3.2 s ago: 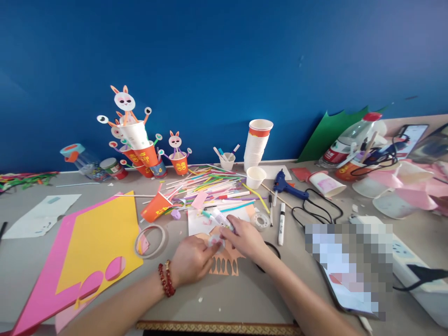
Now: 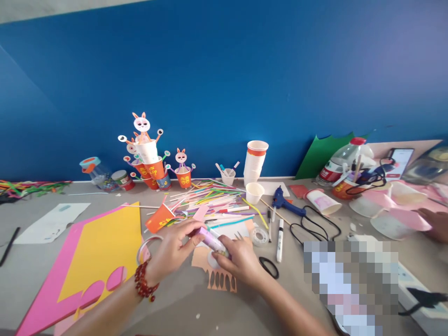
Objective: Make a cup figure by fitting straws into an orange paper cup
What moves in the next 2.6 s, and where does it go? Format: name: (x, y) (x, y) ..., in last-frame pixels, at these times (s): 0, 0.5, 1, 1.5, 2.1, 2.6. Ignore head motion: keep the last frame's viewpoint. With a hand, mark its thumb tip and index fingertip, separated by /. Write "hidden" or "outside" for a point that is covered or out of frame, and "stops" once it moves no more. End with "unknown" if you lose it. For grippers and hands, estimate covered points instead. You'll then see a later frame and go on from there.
white and purple glue stick: (212, 241) (230, 199) (246, 204) (261, 210) stops
purple glue stick cap: (202, 232) (225, 191) (245, 197) (263, 203) stops
left hand: (201, 233)/(206, 227) (226, 196)/(231, 184) (266, 210)/(271, 200) (244, 207)/(245, 207) (215, 271)/(217, 245) (213, 267)/(215, 251)
right hand: (215, 253)/(218, 250) (218, 236)/(220, 230) (217, 245)/(218, 250) (267, 206)/(265, 207) (272, 221)/(273, 218) (285, 208)/(282, 208)

